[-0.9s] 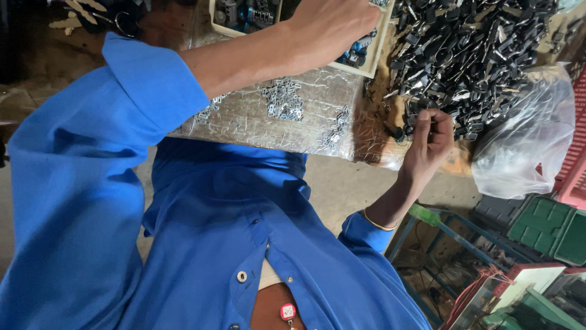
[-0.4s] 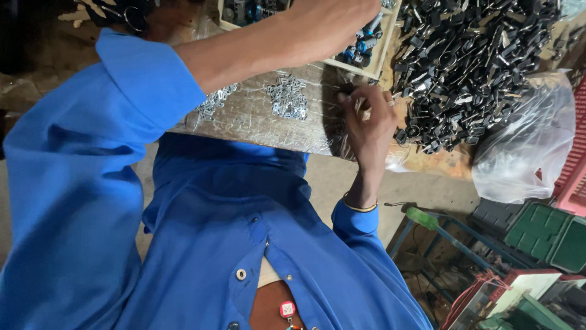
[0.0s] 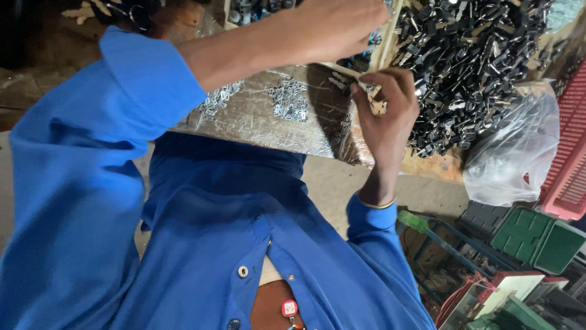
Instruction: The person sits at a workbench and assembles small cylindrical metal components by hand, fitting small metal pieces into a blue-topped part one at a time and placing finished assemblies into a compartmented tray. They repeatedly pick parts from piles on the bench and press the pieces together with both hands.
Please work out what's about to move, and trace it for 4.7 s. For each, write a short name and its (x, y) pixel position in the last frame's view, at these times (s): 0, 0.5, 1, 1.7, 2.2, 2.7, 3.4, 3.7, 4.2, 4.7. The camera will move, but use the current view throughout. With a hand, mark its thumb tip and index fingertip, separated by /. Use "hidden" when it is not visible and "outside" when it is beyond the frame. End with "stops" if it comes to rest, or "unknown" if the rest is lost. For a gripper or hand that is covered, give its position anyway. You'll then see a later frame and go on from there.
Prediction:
blue-topped metal lock cylinder: hidden outside (307, 5) (314, 15) (309, 24) (310, 28) (311, 37) (309, 37) (313, 27) (311, 27)
left hand: (377, 30)/(379, 19) (304, 1)/outside (312, 13)/outside (313, 26)/(313, 2) (309, 36)/(307, 13) (312, 39)/(309, 19) (315, 45)/(309, 24) (311, 46)/(307, 25) (307, 38)/(304, 18) (304, 37)/(304, 17)
right hand: (354, 86)/(364, 75) (294, 17)/(302, 6) (320, 32)/(324, 17) (336, 6)/(343, 3) (321, 25)/(324, 13) (320, 30)/(328, 18) (320, 39)/(322, 29) (316, 42)/(317, 29) (322, 41)/(327, 27) (327, 21)/(334, 17)

